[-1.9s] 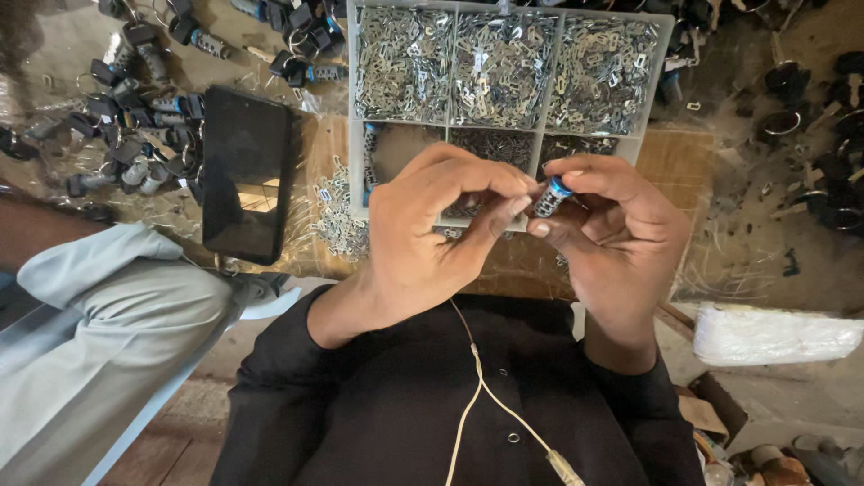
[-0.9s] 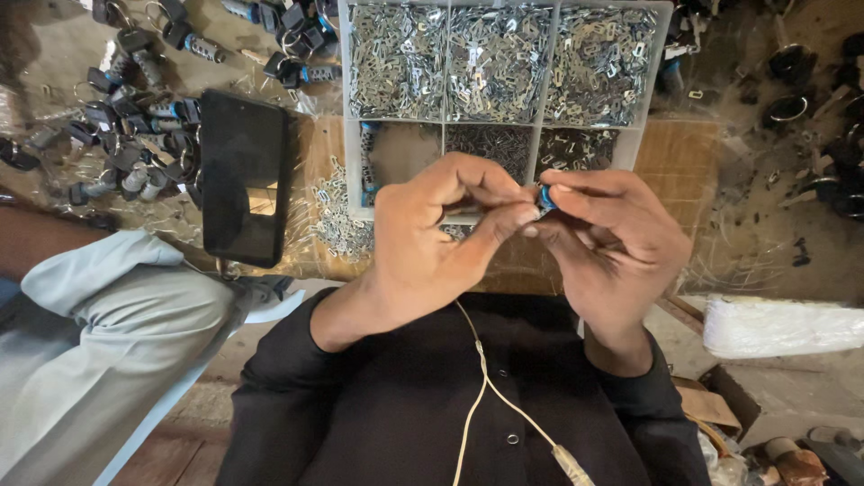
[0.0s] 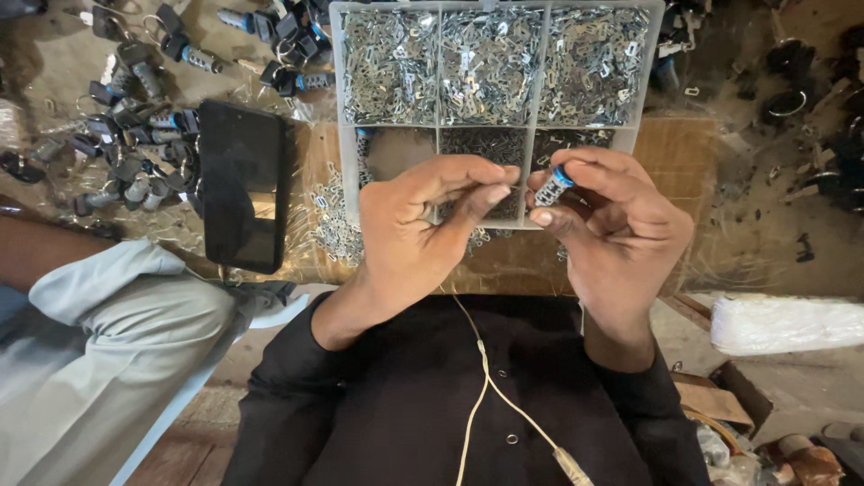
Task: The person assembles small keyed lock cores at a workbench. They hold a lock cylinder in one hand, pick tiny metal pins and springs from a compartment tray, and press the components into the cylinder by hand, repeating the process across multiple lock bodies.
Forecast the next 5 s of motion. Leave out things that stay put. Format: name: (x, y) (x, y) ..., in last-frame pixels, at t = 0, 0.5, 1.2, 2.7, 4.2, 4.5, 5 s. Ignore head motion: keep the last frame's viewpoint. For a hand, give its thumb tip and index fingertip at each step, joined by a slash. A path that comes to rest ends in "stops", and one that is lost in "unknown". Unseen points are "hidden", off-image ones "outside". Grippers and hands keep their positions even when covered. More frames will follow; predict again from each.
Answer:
lock cylinder with blue cap: (552, 188) (550, 193) (535, 218) (542, 191) (553, 180) stops
left hand: (498, 190)/(498, 169) (517, 199)/(503, 178) (519, 225)/(495, 198) (514, 205)/(500, 184) (503, 165)/(490, 158) (496, 171)/(483, 168) (520, 191)/(511, 165)
right hand: (538, 211)/(568, 176) (533, 211)/(568, 188) (525, 223)/(550, 203) (529, 208)/(554, 188) (536, 203)/(571, 166) (537, 202)/(570, 168) (531, 203)/(563, 175)

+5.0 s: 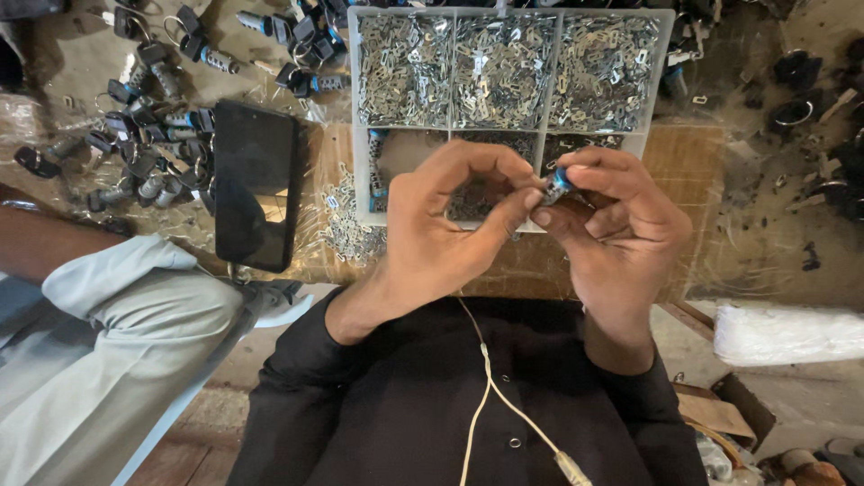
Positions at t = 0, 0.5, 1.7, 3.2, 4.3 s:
lock cylinder with blue cap: (555, 188) (545, 199) (558, 182) (553, 188) (543, 204)
left hand: (528, 194)/(520, 169) (530, 213)/(518, 187) (496, 189)/(505, 155) (522, 193)/(515, 175) (513, 193)/(495, 187)
right hand: (538, 208)/(571, 180) (537, 212)/(556, 195) (537, 204)/(575, 171) (534, 209)/(568, 177) (530, 213)/(560, 194)

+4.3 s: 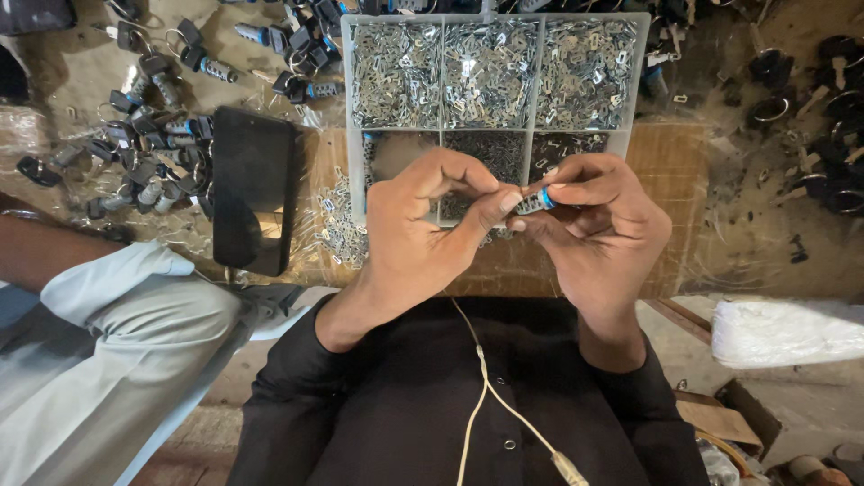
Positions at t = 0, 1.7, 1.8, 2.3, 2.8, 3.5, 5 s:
lock cylinder with blue cap: (535, 203) (588, 322) (587, 317) (723, 283) (710, 200) (494, 345) (497, 317)
black-headed keys on a ring: hidden hidden hidden (628, 291) (601, 270) stops
right hand: (522, 212)/(551, 192) (569, 337)/(602, 319) (571, 331)/(604, 311) (699, 287)/(768, 276) (672, 221)/(731, 208) (500, 361)/(502, 313) (498, 340)/(506, 300)

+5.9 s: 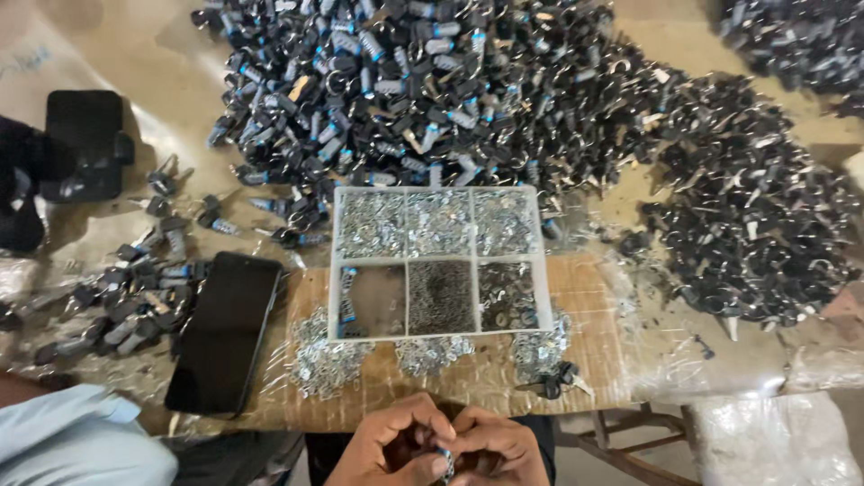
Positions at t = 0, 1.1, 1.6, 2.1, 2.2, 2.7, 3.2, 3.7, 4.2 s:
lock cylinder with blue cap: (445, 463) hidden hidden hidden hidden (542, 393) (494, 481) (506, 482) outside

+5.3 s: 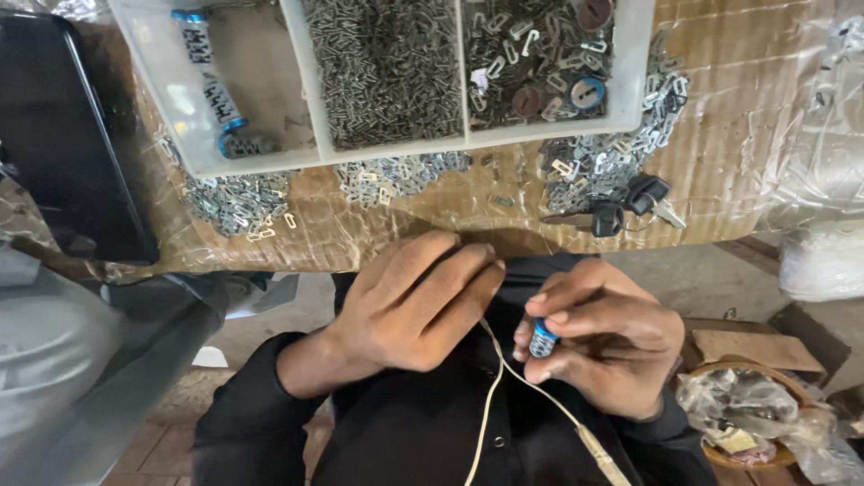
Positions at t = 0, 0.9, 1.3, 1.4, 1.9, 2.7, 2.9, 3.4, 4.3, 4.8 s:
lock cylinder with blue cap: (543, 339) (507, 306) (473, 347) (451, 327) (512, 310) (484, 290) (452, 328) (504, 309) (572, 324) (536, 305)
left hand: (490, 276)/(503, 254) (456, 320)/(451, 315) (441, 352)/(445, 325) (438, 326)/(431, 279) (427, 272)/(417, 234) (452, 324)/(446, 316) (426, 328)/(430, 297) (417, 312)/(429, 303) (532, 288)/(536, 245) (462, 292)/(467, 287)
right hand: (542, 363)/(555, 325) (502, 332)/(512, 279) (476, 354)/(469, 323) (472, 343)/(469, 307) (512, 330)/(518, 287) (480, 322)/(485, 276) (466, 349)/(464, 305) (502, 335)/(513, 286) (565, 353)/(578, 293) (528, 334)/(546, 282)

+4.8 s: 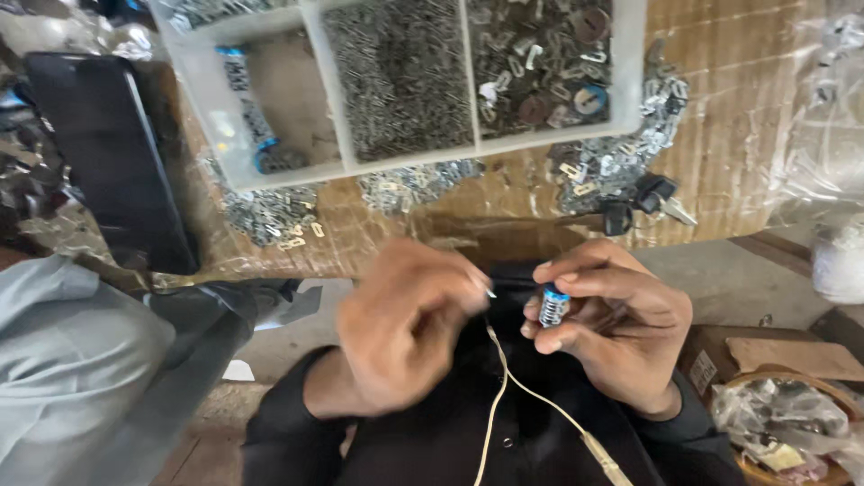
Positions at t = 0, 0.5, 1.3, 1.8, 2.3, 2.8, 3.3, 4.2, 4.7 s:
lock cylinder with blue cap: (553, 306) (537, 326) (754, 136) (425, 202) (261, 124) hidden hidden hidden hidden
black-headed keys on a ring: (636, 207) (636, 207) (603, 220) (350, 231) hidden hidden hidden hidden hidden
lock cylinder with blue cap: hidden hidden hidden hidden hidden hidden hidden outside (554, 63)
left hand: (480, 294)/(484, 289) (541, 353)/(568, 310) (572, 208)/(595, 162) (401, 219)/(388, 205) (300, 89)/(293, 45) (338, 112)/(347, 99) (363, 107)/(366, 93) (473, 89)/(464, 65) (451, 102)/(442, 66)
right hand: (546, 335)/(562, 283) (541, 347)/(540, 306) (761, 151)/(780, 110) (448, 208)/(437, 191) (490, 117)/(478, 38) (578, 86)/(555, 55) (512, 71)/(501, 29) outside (564, 76)/(579, 18)

